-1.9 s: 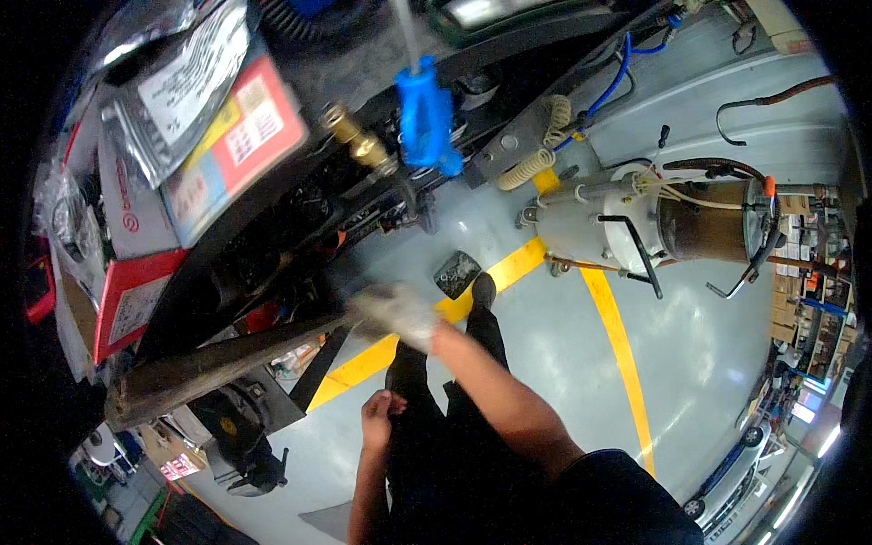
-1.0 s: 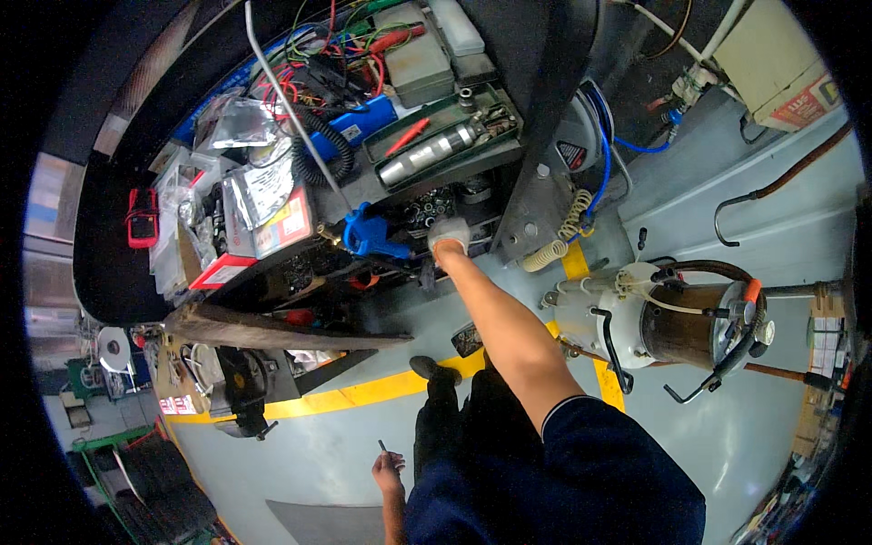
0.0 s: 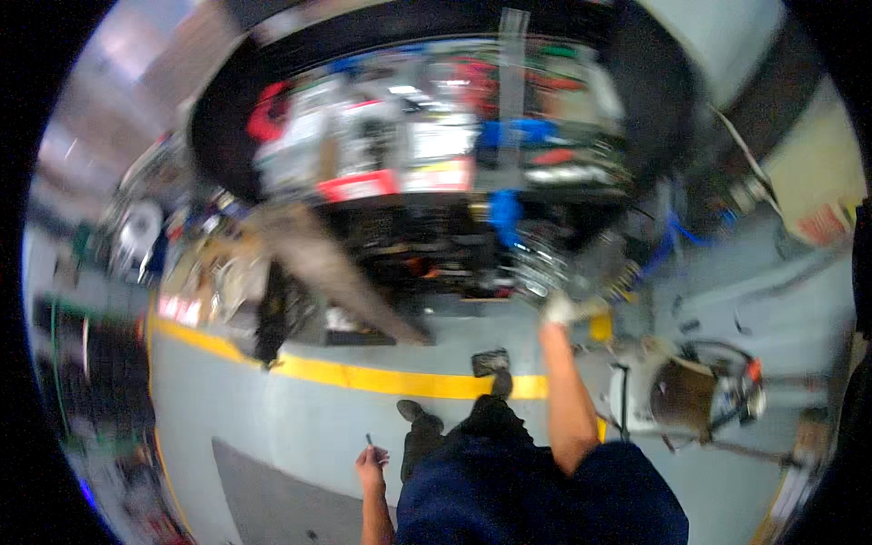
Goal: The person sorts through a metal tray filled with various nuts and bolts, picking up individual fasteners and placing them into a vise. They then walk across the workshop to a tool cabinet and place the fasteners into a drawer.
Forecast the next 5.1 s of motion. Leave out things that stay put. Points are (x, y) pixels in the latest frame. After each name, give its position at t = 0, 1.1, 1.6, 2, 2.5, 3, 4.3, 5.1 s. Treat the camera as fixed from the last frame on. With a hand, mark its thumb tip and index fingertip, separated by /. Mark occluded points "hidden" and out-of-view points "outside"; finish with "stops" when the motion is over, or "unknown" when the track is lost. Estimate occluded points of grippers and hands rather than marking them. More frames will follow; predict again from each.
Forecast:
metal tray of nuts: (540, 267) (272, 277) (262, 267) (241, 263) stops
dark threaded stud: (369, 443) (284, 437) (250, 396) (223, 315) (215, 315) (213, 325) (216, 302) (218, 305)
left hand: (369, 446)/(381, 452) (283, 440)/(292, 444) (249, 399)/(258, 405) (220, 318)/(225, 327) (212, 319)/(218, 326) (211, 328)/(218, 334) (215, 305)/(218, 302) (215, 307)/(218, 306)
right hand: (555, 279)/(549, 279) (295, 273)/(303, 261) (275, 258)/(291, 240) (246, 266)/(251, 260) (254, 270)/(259, 264) (240, 267)/(247, 263) (230, 307)/(234, 298) (253, 269)/(250, 256)

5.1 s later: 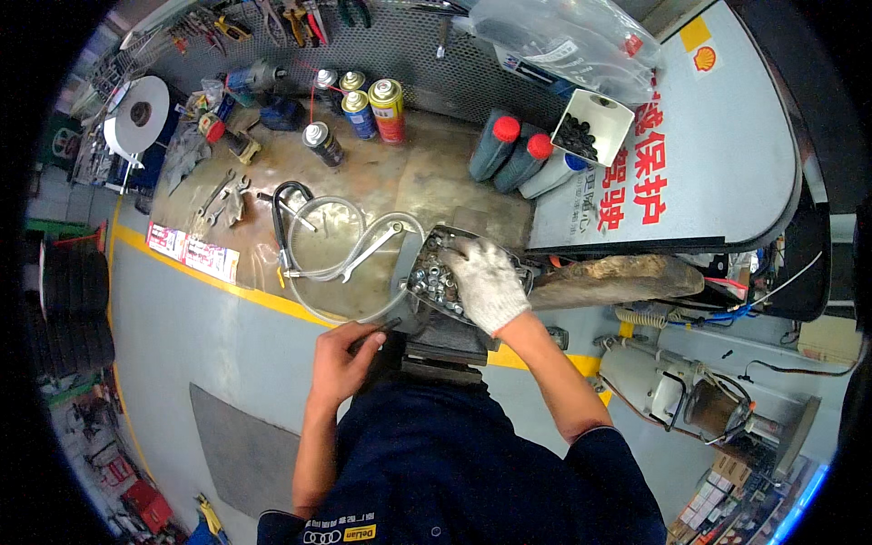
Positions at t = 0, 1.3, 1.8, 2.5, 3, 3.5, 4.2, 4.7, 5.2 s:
dark threaded stud: (380, 331) (373, 327) (367, 323) (363, 322) (357, 322) (357, 319) (363, 311) (415, 344) (449, 357)
left hand: (380, 338)/(375, 331) (370, 335)/(366, 329) (363, 334)/(359, 328) (360, 331)/(357, 329) (356, 330)/(352, 327) (354, 328)/(352, 327) (360, 321)/(357, 321) (416, 367)/(418, 349) (459, 368)/(457, 374)
right hand: (461, 278)/(451, 254) (462, 290)/(459, 281) (462, 284)/(454, 275) (436, 291)/(426, 282) (460, 291)/(442, 281) (468, 295)/(464, 282) (468, 281)/(452, 273) (482, 337)/(462, 326) (468, 367)/(457, 352)

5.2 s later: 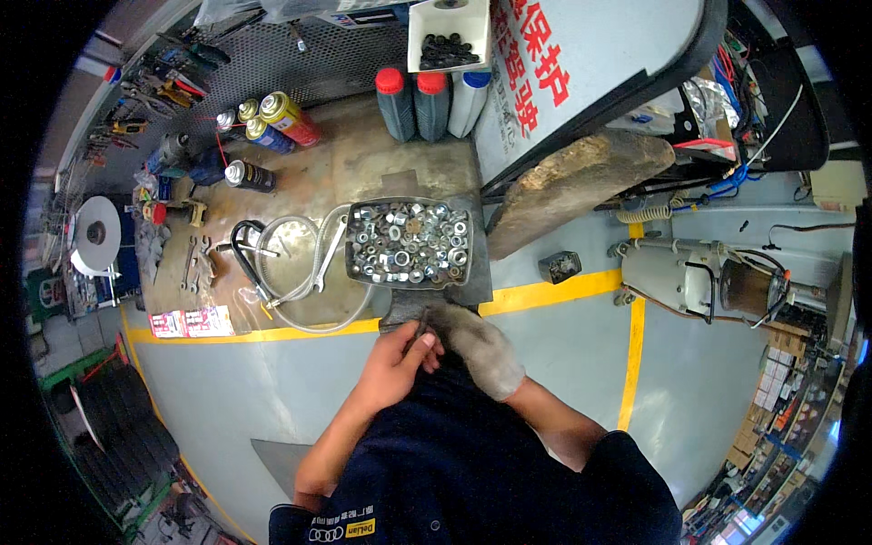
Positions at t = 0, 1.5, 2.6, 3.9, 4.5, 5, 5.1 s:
dark threaded stud: (421, 331) (475, 282) (464, 315) (446, 324) (462, 315) (481, 304) (485, 303)
silver hex nut: hidden hidden (420, 301) (413, 317) (420, 272) hidden hidden
left hand: (434, 339)/(437, 345) (404, 257)/(411, 243) (419, 312)/(423, 292) (411, 320)/(418, 305) (418, 281)/(420, 259) (437, 273)/(435, 258) (434, 271)/(434, 256)
right hand: (442, 335)/(428, 322) (451, 283)/(475, 269) (452, 318)/(454, 300) (440, 333)/(439, 317) (453, 320)/(456, 306) (474, 306)/(480, 296) (478, 304)/(483, 294)

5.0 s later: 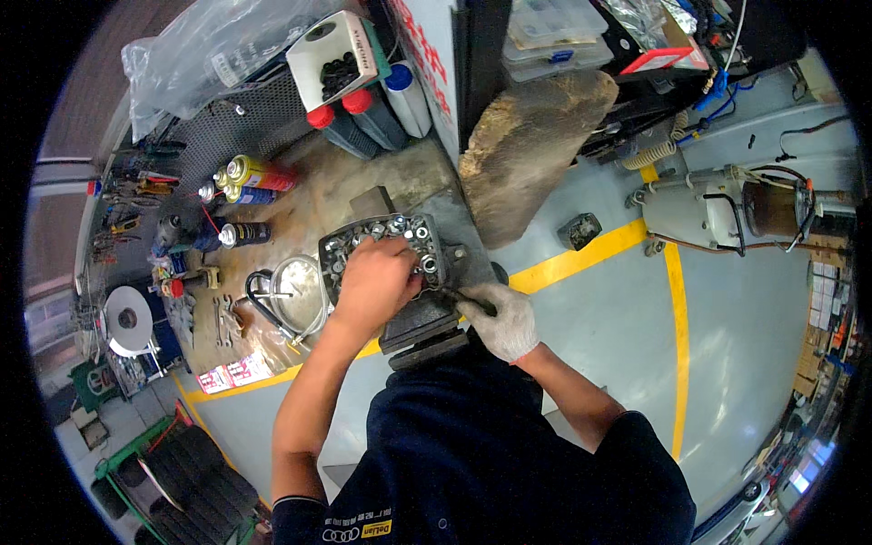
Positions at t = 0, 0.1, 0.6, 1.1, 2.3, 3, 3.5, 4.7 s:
dark threaded stud: (469, 301) (472, 299) (442, 316) (412, 328) (422, 332) (425, 330) (432, 326) (442, 364)
silver hex nut: hidden hidden (397, 324) (393, 328) (405, 336) (406, 336) (403, 329) (419, 366)
left hand: (416, 281)/(411, 267) (413, 281)/(408, 266) (393, 333)/(388, 316) (400, 339)/(391, 321) (404, 346)/(403, 334) (400, 347)/(403, 334) (401, 341)/(399, 324) (423, 380)/(423, 356)
right hand: (460, 306)/(467, 293) (464, 303)/(469, 290) (437, 325)/(436, 305) (429, 336)/(419, 324) (432, 347)/(435, 330) (430, 338)/(435, 324) (427, 338)/(432, 317) (436, 359)/(434, 368)

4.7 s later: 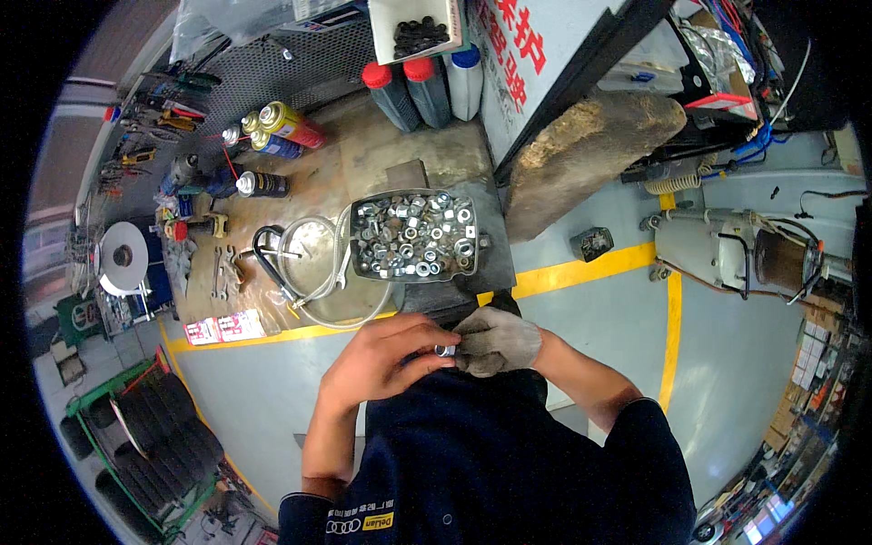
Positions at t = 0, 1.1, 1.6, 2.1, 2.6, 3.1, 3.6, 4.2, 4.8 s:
dark threaded stud: (459, 352) (418, 342) (418, 383) (422, 377) (411, 335) (412, 336) (422, 335) (446, 349) (489, 377)
silver hex nut: (444, 350) hidden hidden hidden hidden hidden hidden hidden (473, 382)
left hand: (446, 366)/(451, 341) (404, 337)/(395, 345) (410, 361)/(396, 372) (411, 343)/(401, 354) (405, 326)/(398, 346) (406, 321)/(400, 339) (414, 330)/(401, 344) (433, 350)/(437, 354) (490, 401)/(471, 365)
right hand: (456, 345)/(449, 354) (424, 362)/(425, 351) (428, 384)/(421, 374) (427, 374)/(424, 362) (424, 360)/(428, 351) (421, 355)/(430, 341) (426, 347)/(429, 333) (463, 360)/(460, 339) (505, 387)/(496, 377)

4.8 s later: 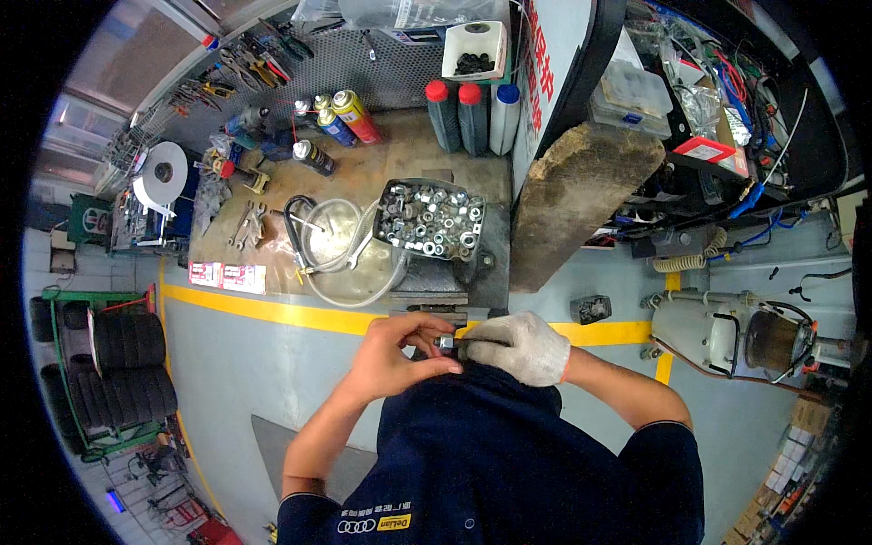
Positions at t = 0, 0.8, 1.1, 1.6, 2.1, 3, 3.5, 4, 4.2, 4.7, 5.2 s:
dark threaded stud: (462, 345) (458, 339) (454, 324) (442, 326) (437, 342) (443, 332) stops
silver hex nut: (446, 345) (442, 338) (428, 327) (419, 330) (415, 343) (419, 334) (421, 335) (421, 337) (420, 337) (424, 340) (421, 332)
left hand: (456, 368)/(448, 330) (450, 349)/(445, 329) (441, 340)/(433, 321) (434, 343)/(424, 327) (422, 342)/(417, 326) (422, 340)/(416, 329) (426, 338)/(423, 327) (429, 342)/(419, 332) (427, 343)/(416, 331) (434, 348)/(423, 331) (427, 339)/(420, 334)
right hand: (473, 357)/(468, 349) (473, 352)/(472, 342) (463, 336)/(466, 318) (462, 337)/(463, 317) (461, 355)/(458, 344) (463, 345)/(465, 333) stops

